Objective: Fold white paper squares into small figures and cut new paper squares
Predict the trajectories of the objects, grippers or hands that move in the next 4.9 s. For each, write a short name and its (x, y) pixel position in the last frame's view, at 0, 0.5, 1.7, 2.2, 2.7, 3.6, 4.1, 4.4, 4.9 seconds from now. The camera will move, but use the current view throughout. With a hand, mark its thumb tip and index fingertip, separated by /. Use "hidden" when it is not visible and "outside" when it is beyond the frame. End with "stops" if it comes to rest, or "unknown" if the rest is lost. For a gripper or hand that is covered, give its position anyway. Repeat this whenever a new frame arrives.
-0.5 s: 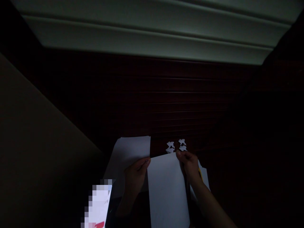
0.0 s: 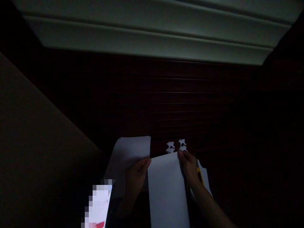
folded white paper sheet: (167, 190) (164, 189) (162, 189) (163, 187) (160, 184) (159, 181) (159, 177) (163, 171) (160, 169)
right hand: (180, 152)/(179, 159) (176, 154)/(176, 161) (173, 157)/(175, 166) (175, 156)/(178, 165) (174, 156)/(174, 165) (171, 159)/(173, 168) (173, 157)/(174, 166) (177, 155)/(176, 163) (175, 156)/(174, 163)

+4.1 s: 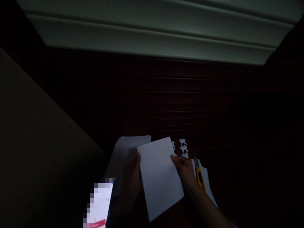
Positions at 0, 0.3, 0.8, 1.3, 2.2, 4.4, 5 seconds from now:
folded white paper sheet: (160, 176) (164, 171) (160, 168) (157, 165) (152, 164) (164, 196) (166, 218)
left hand: (142, 157)/(146, 163) (147, 157)/(153, 159) (145, 158)/(150, 158) (142, 157)/(146, 159) (137, 155)/(139, 160) (135, 158)/(145, 166) (160, 188)/(159, 192)
right hand: (174, 157)/(175, 166) (177, 155)/(177, 162) (176, 155)/(175, 163) (173, 158)/(176, 168) (170, 161)/(174, 170) (177, 176)/(183, 184) (171, 192)/(172, 196)

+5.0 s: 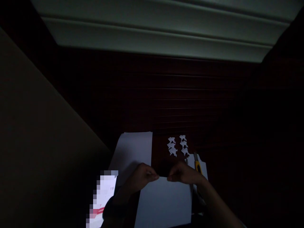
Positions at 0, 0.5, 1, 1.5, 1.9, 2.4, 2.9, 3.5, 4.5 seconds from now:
folded white paper sheet: (164, 201) (164, 204) (151, 195) (162, 190) (174, 182) (176, 178) (163, 198) (166, 195) (164, 190)
left hand: (160, 176)/(159, 181) (163, 184)/(162, 188) (149, 176)/(148, 180) (155, 174)/(152, 183) (155, 176)/(157, 181) (147, 160)/(150, 156) (164, 178)/(164, 181) (164, 174)/(164, 177) (159, 168)/(159, 173)
right hand: (170, 180)/(170, 184) (170, 185)/(166, 187) (181, 169)/(178, 171) (169, 166)/(168, 166) (181, 160)/(182, 161) (181, 159)/(181, 160) (171, 183)/(169, 177) (168, 178)/(168, 175) (178, 168)/(180, 167)

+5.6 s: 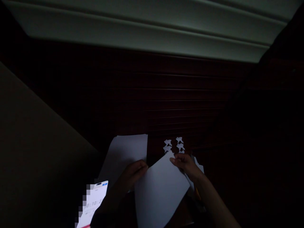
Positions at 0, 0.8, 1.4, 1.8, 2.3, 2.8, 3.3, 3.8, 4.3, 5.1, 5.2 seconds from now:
folded white paper sheet: (160, 189) (162, 202) (162, 201) (162, 204) (162, 205) (161, 205) (155, 200) (161, 200) (170, 195) (161, 223) (159, 224)
left hand: (148, 168)/(146, 174) (162, 177)/(163, 181) (161, 177)/(161, 182) (162, 179)/(163, 184) (161, 179)/(163, 184) (160, 179)/(162, 185) (151, 174)/(151, 181) (155, 176)/(158, 181) (150, 177)/(151, 183) (157, 197)/(152, 208) (153, 198)/(149, 209)
right hand: (172, 159)/(175, 165) (167, 179)/(167, 176) (167, 178)/(167, 177) (166, 182)/(166, 180) (166, 182)/(163, 183) (170, 181)/(167, 184) (182, 171)/(181, 175) (167, 176)/(167, 179) (179, 171)/(181, 175) (188, 178)/(188, 181) (194, 171)/(194, 175)

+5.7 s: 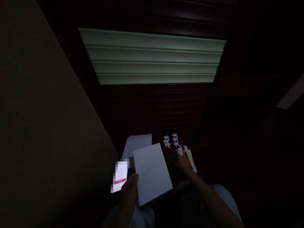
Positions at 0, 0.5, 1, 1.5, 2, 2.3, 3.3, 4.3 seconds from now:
folded white paper sheet: (152, 173) (161, 180) (164, 165) (158, 164) (150, 169) (150, 168) (147, 169) (150, 165)
left hand: (138, 175)/(137, 174) (146, 187)/(147, 182) (153, 180)/(153, 181) (155, 180)/(156, 182) (151, 186)/(154, 190) (158, 190)/(159, 178) (160, 190)/(159, 177) (158, 164)/(158, 156)
right hand: (176, 160)/(178, 160) (167, 169)/(165, 166) (182, 157)/(182, 150) (162, 174)/(163, 181) (161, 177)/(160, 174) (162, 176)/(160, 174) (173, 158)/(171, 157) (165, 160)/(164, 159)

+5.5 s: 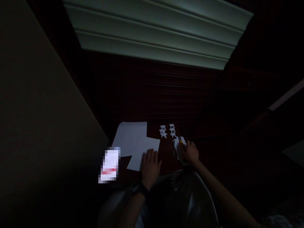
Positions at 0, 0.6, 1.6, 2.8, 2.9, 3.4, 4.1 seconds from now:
folded white paper sheet: (144, 155) (145, 155) (144, 154) (159, 161) (160, 161) (161, 154) (155, 153)
yellow utility knife: (182, 146) (182, 146) (182, 146) (182, 157) (182, 157) (182, 152) (179, 158)
left hand: (161, 161)/(158, 151) (158, 168)/(158, 157) (158, 167)/(160, 157) (146, 180)/(157, 173) (144, 179)/(157, 173) (145, 166)/(138, 155) (162, 151)/(164, 157)
right hand: (183, 145)/(185, 144) (172, 149)/(175, 150) (177, 134)/(179, 135) (173, 146)/(175, 153) (172, 148)/(175, 153) (173, 150)/(178, 151) (172, 157)/(173, 157)

